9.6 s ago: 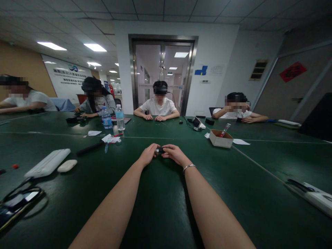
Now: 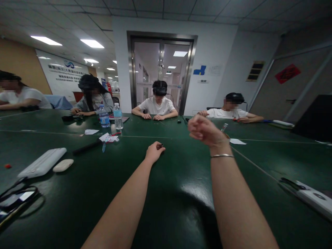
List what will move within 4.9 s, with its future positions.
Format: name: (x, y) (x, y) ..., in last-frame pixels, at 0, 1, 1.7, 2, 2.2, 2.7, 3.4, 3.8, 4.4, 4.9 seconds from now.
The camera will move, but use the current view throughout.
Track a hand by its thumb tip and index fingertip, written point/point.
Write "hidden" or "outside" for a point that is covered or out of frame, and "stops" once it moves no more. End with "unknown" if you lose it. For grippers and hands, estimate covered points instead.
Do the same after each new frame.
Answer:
left hand: (165, 149)/(162, 146) (161, 147)/(163, 144) (161, 146)/(159, 155) (161, 147)/(159, 151) (160, 150)/(162, 148) stops
right hand: (187, 128)/(185, 128) (163, 151)/(163, 148) stops

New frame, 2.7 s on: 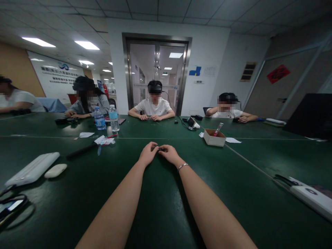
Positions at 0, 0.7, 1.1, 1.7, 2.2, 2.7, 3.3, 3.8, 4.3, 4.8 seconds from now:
left hand: (157, 147)/(158, 146) (157, 148)/(158, 146) (157, 148)/(158, 147) (157, 148)/(158, 147) (157, 148)/(157, 148) (158, 146)/(155, 154) (158, 149)/(158, 148) stops

